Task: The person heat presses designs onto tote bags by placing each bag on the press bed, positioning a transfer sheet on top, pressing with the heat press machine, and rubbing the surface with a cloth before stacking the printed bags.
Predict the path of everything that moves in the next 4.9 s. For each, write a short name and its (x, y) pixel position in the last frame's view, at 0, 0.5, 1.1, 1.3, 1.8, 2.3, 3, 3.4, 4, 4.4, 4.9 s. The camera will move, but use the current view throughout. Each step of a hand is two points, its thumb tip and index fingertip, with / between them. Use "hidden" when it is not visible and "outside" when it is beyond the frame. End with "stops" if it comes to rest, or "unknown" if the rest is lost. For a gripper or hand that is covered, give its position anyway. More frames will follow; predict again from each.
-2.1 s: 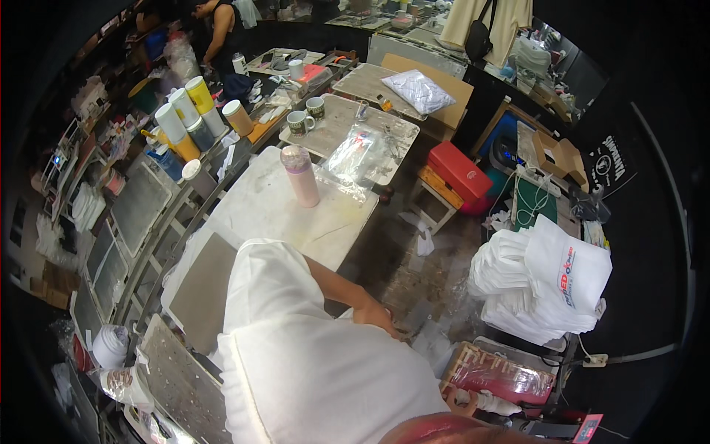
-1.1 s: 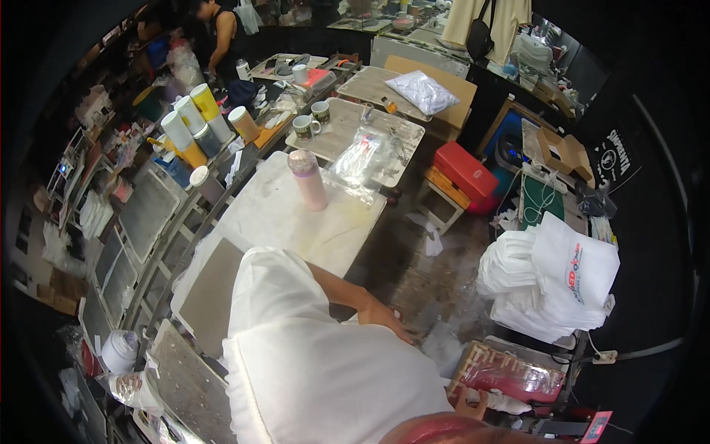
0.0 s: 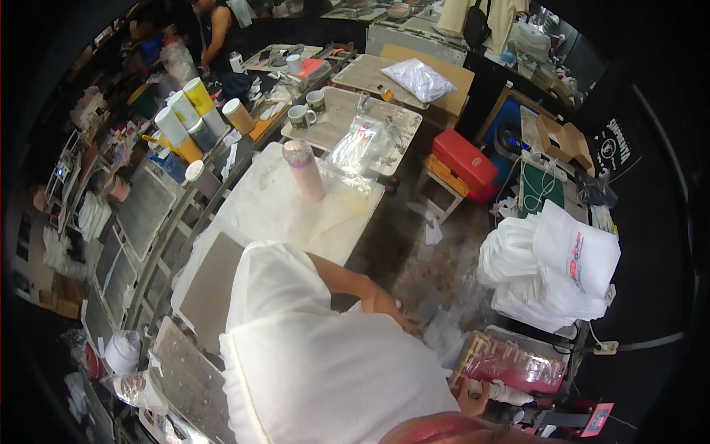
left hand: (377, 334)/(406, 331) (380, 335)/(408, 331) (378, 333)/(402, 331) (379, 333)/(401, 331) (380, 333)/(399, 332) (380, 332)/(396, 332) (376, 328)/(387, 325) stops

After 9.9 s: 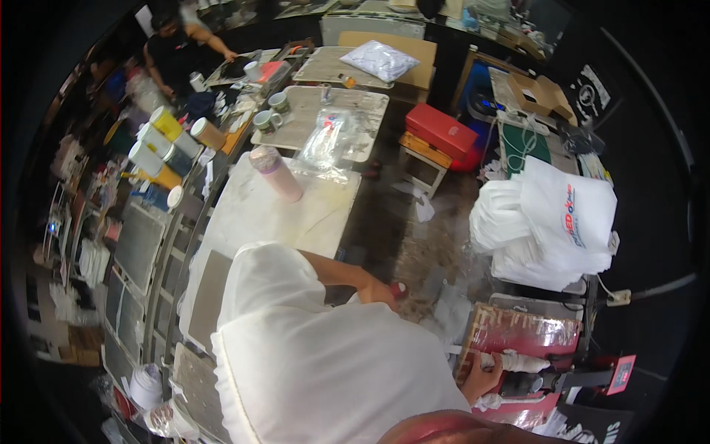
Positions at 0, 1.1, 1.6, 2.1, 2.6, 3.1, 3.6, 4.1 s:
red heat press upper plate with lever: (521, 361) (521, 361) (521, 361) (508, 372) (510, 379) (520, 383) stops
left hand: (374, 321)/(390, 318) (541, 368)/(553, 345) (542, 358)/(534, 349) (539, 370)/(538, 350) (563, 372)/(554, 368) (426, 383)/(422, 379) (418, 397)/(406, 393) (432, 384)/(427, 380)
right hand: (481, 354)/(495, 354) (370, 391)/(352, 384) (382, 396)/(370, 395) (474, 360)/(476, 368) (470, 420)/(480, 417) (369, 413)/(358, 405) (383, 418)/(377, 405) (426, 422)/(419, 434)

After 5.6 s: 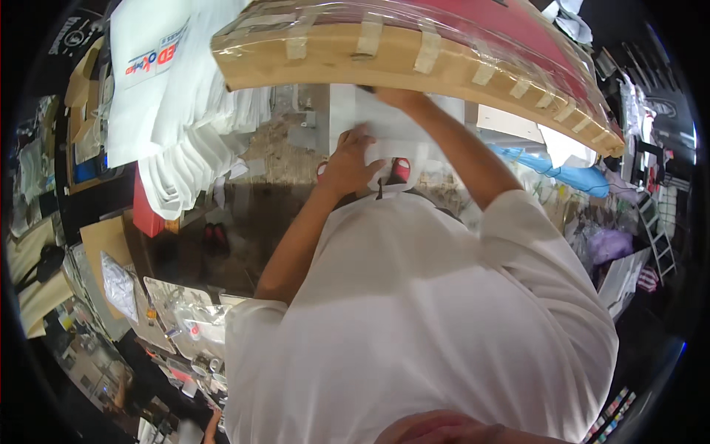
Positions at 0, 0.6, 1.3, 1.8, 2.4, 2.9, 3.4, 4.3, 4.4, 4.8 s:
white tote bag with printed logo: (397, 122) (399, 104) (394, 97) (403, 98) (402, 105) (397, 98) (393, 87) (389, 97) stops
black cloth: (367, 89) (364, 76) (353, 64) (394, 55) (420, 81) (353, 50) (349, 45) (348, 38) (360, 62) (360, 56)
left hand: (381, 162)/(374, 140) (385, 165)/(376, 143) (386, 167)/(372, 137) (384, 156)/(362, 128) (363, 133)/(329, 105) (371, 140)/(350, 107) (373, 129)/(350, 99) (356, 180)/(345, 174) (329, 213)/(320, 215) (327, 249)/(326, 250)
right hand: (376, 71)/(375, 56) (370, 84)/(370, 68) (356, 68)/(360, 53) (390, 57)/(393, 50) (418, 87)/(424, 75) (358, 55)/(359, 39) (356, 46)/(362, 34) (349, 42)/(353, 30) (360, 65)/(360, 50) (358, 56)/(362, 39)

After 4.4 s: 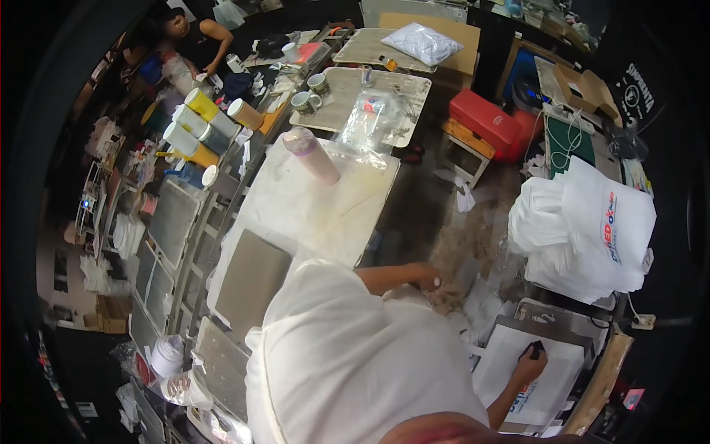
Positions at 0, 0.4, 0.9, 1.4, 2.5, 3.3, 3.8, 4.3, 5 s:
white tote bag with printed logo: (530, 375) (530, 375) (530, 375) (530, 375) (522, 378) (512, 386) (512, 386) (521, 371) (618, 277)
black cloth: (536, 350) (539, 350) (532, 343) (543, 351) (536, 367) (391, 413) (465, 437) stops
left hand: (433, 296)/(429, 284) (394, 278)/(390, 274) (430, 264)/(430, 263) (507, 340)/(508, 336) (514, 345)/(534, 346) (490, 325)/(492, 314) (487, 324)/(481, 322) (506, 322)/(507, 317) (664, 234)/(666, 235)
right hand: (532, 348)/(541, 349) (538, 347)/(548, 352) (537, 338)/(545, 342) (540, 347)/(547, 348) (529, 361)/(536, 367) (394, 418)/(395, 414) outside (475, 394)/(470, 392) (572, 305)/(577, 302)

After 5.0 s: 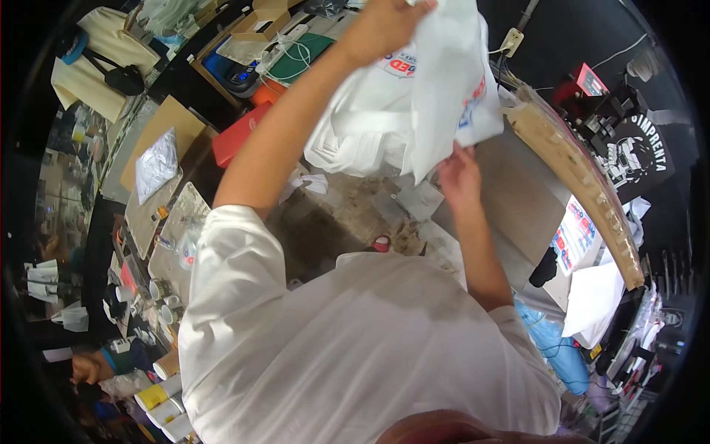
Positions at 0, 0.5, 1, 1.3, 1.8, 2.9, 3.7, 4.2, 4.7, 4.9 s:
white tote bag with printed logo: (453, 83) (386, 56) (392, 67) (395, 65) (397, 66) (453, 28) stops
blank white tote bag: (591, 302) (591, 302) (591, 302) (591, 302) (591, 302) (591, 302) (593, 299) (604, 307) stops
left hand: (434, 5)/(438, 1) (318, 85)/(308, 87) (339, 109)/(332, 110) (350, 127)/(356, 127) (347, 118)/(350, 120) (455, 314)/(454, 316) (509, 332)/(503, 320) (550, 313)/(548, 307) (557, 300)/(564, 294) (545, 304)/(555, 304)
right hand: (457, 143)/(457, 133) (435, 67)/(449, 59) (436, 89)/(463, 77) (434, 89)/(457, 77) (427, 92)/(448, 108) (523, 295)/(520, 291) (569, 308)/(577, 311) (598, 304)/(600, 303) (612, 311)/(615, 312) (580, 313)/(581, 313)

